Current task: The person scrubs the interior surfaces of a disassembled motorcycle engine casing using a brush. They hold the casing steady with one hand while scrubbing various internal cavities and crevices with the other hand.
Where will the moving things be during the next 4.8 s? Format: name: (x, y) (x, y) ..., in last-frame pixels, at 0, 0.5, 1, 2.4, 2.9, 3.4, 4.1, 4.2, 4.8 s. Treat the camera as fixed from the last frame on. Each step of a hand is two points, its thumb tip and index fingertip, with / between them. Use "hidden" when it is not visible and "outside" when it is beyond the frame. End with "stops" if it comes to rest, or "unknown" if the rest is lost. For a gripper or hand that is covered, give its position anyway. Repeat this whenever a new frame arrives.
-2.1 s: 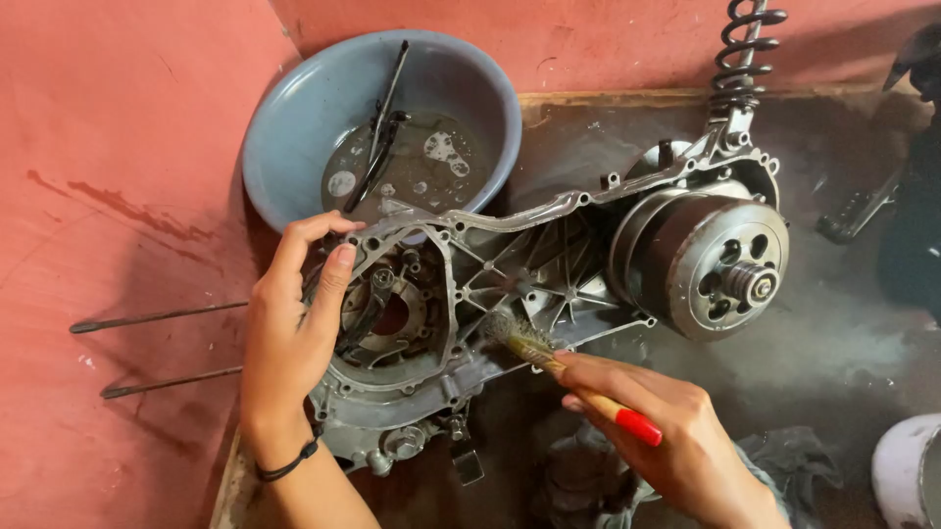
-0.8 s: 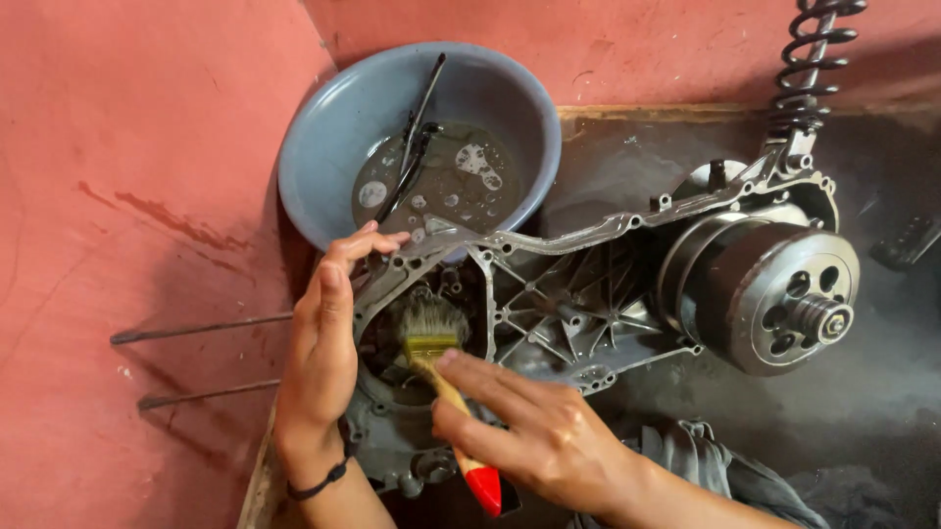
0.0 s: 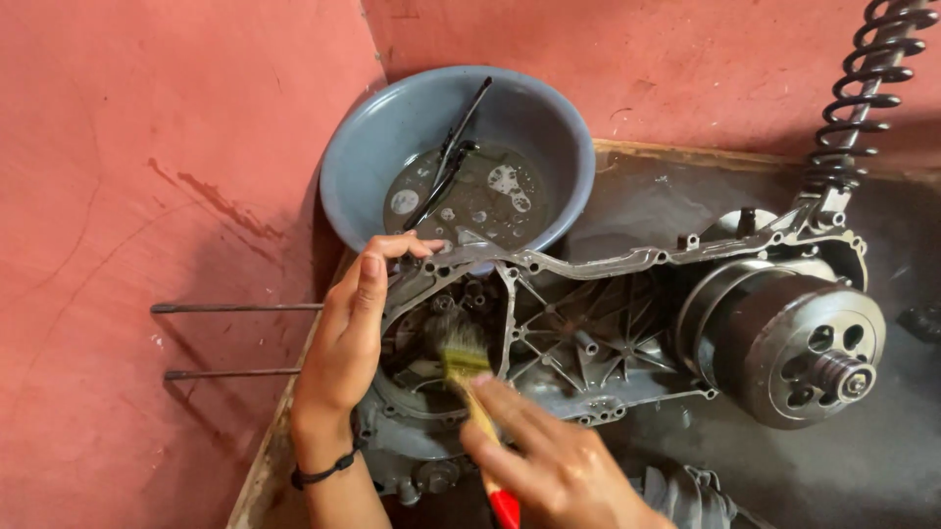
wooden paintbrush with red tip: (479, 417) (477, 437) (508, 387) (479, 387) (474, 396) (515, 459) (454, 455) (472, 453) (498, 428)
left hand: (370, 253)/(426, 258) (377, 249)/(428, 255) (382, 250)/(429, 254) (337, 248)/(428, 248) (343, 252)/(430, 252) (342, 251)/(428, 251) (336, 249)/(435, 251) stops
right hand: (503, 472)/(487, 426) (499, 478)/(476, 445) (497, 401)/(499, 373) (487, 382)/(466, 369) (458, 385)/(437, 345) (501, 473)/(469, 414) (435, 455)/(420, 398) (460, 461)/(438, 415) (486, 417)/(458, 389)

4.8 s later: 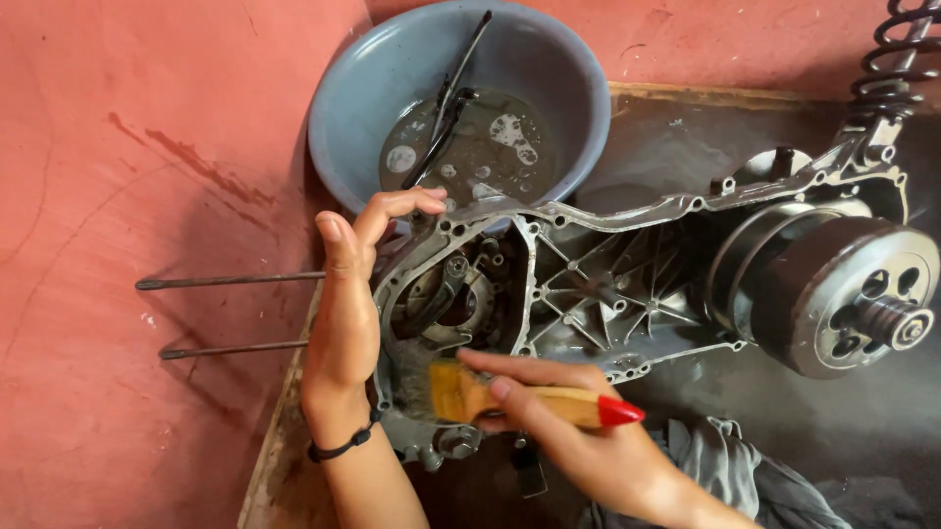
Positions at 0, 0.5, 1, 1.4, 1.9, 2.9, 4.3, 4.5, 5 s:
wooden paintbrush with red tip: (515, 401) (496, 368) (525, 340) (551, 314) (486, 383) (521, 424) (489, 451) (553, 446) (629, 426)
left hand: (321, 218)/(439, 219) (345, 218)/(441, 218) (342, 216)/(440, 213) (353, 221)/(441, 214) (338, 222)/(440, 212) (350, 224)/(442, 216) stops
right hand: (502, 391)/(468, 363) (490, 351)/(463, 309) (530, 327)/(501, 283) (564, 293)/(534, 254) (475, 377)/(454, 329) (507, 436)/(468, 398) (464, 475)/(440, 427) (547, 464)/(528, 416) (605, 434)/(604, 368)

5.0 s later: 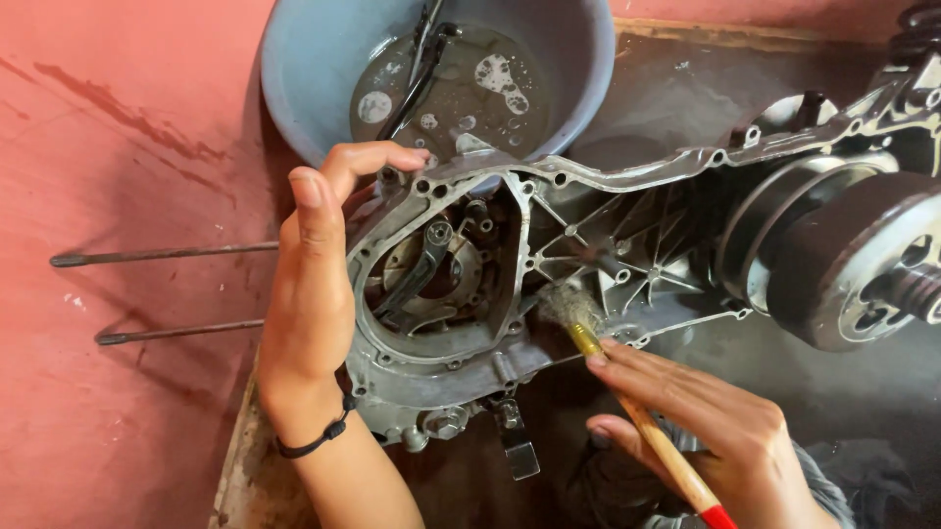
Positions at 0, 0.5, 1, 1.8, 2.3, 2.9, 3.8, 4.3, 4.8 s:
wooden paintbrush with red tip: (635, 408) (623, 409) (608, 421) (544, 460) (548, 462) (576, 433) (626, 414) (560, 463) (601, 417)
left hand: (295, 172)/(411, 176) (298, 173)/(411, 173) (312, 172)/(411, 171) (325, 159)/(417, 168) (314, 160)/(419, 167) (307, 159)/(413, 163) (360, 156)/(418, 158) (354, 160)/(418, 160) (363, 155)/(421, 155)
right hand: (607, 416)/(608, 345) (599, 404)/(584, 366) (581, 387)/(574, 347) (526, 438)/(518, 403) (545, 446)/(521, 410) (561, 424)/(536, 388) (598, 413)/(576, 373) (528, 455)/(514, 401) (566, 391)/(558, 355)

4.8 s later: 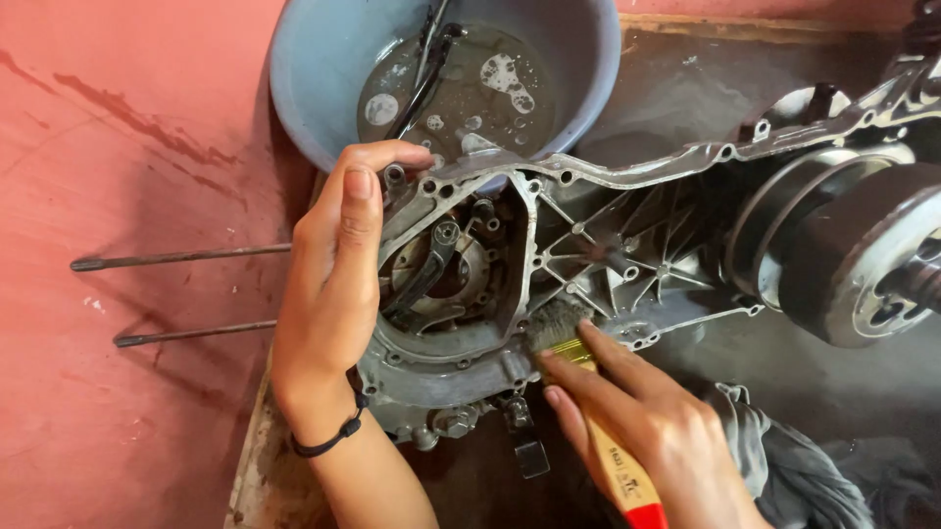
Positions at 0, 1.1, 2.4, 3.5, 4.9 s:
wooden paintbrush with red tip: (600, 420) (606, 436) (712, 385) (648, 450) (624, 417)
left hand: (357, 169)/(415, 166) (341, 167)/(407, 163) (332, 169)/(406, 163) (341, 173)/(411, 165) (341, 170)/(412, 162)
right hand: (565, 395)/(556, 359) (557, 412)/(552, 378) (669, 345)/(661, 316) (599, 423)/(577, 389) (572, 385)/(565, 356)

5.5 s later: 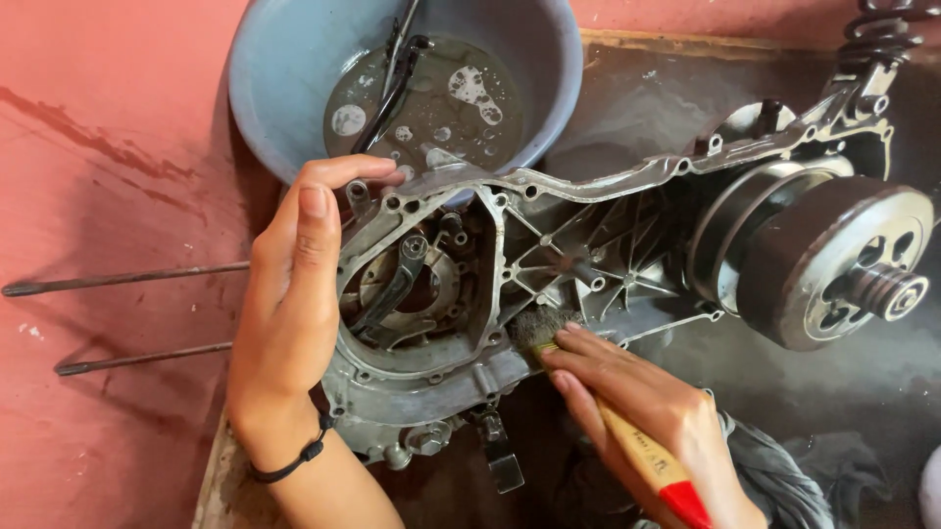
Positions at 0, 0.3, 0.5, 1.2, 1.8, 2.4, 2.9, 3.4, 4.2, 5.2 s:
wooden paintbrush with red tip: (612, 414) (566, 483) (648, 424) (654, 421) (618, 422) (624, 398) (594, 435) (592, 431) (559, 460) (710, 409)
left hand: (311, 182)/(387, 172) (305, 182)/(388, 177) (319, 177)/(390, 171) (338, 191)/(385, 172) (339, 186)/(385, 172) (340, 190)/(385, 171) (347, 185)/(393, 164) (352, 184)/(396, 167) (350, 187)/(396, 171) (382, 196)/(394, 163)
right hand: (558, 385)/(549, 354) (530, 459)/(518, 433) (588, 398)/(577, 366) (594, 393)/(586, 368) (549, 417)/(545, 391) (570, 392)/(558, 365) (554, 398)/(548, 367) (551, 392)/(546, 366) (528, 460)/(530, 402) (654, 387)/(655, 345)

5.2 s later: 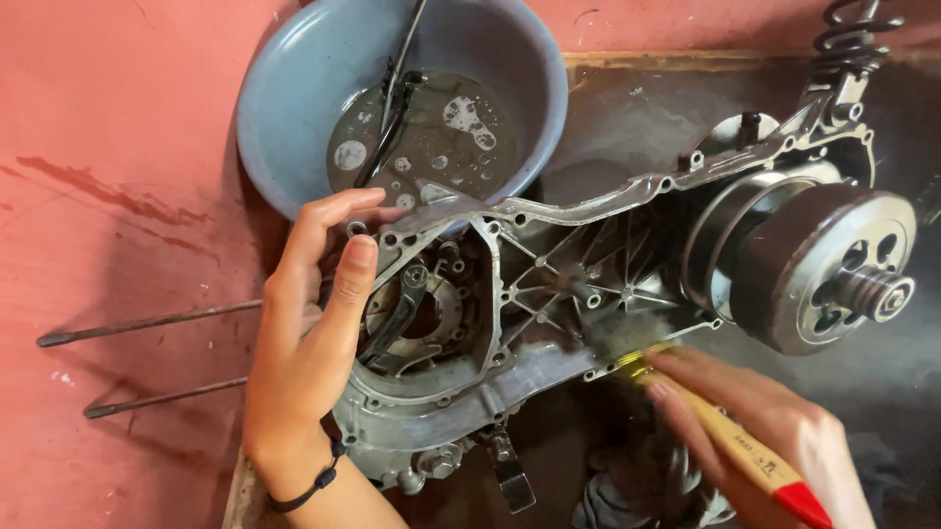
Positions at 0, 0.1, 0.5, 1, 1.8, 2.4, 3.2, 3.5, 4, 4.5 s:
wooden paintbrush with red tip: (706, 417) (731, 404) (704, 419) (716, 401) (678, 398) (678, 408) (691, 420) (717, 394) (634, 452) (677, 411)
left hand: (373, 234)/(384, 200) (370, 234)/(387, 199) (363, 230)/(389, 203) (362, 231)/(389, 201) (360, 229)/(390, 202) (353, 231)/(386, 204) (360, 231)/(387, 204) stops
right hand: (650, 398)/(649, 356) (683, 387)/(687, 348) (659, 391)/(660, 346) (668, 384)/(666, 344) (644, 388)/(626, 358) (641, 392)/(633, 370) (626, 393)/(627, 377) (647, 380)/(648, 362) (587, 443)/(594, 416) (621, 401)/(621, 376)

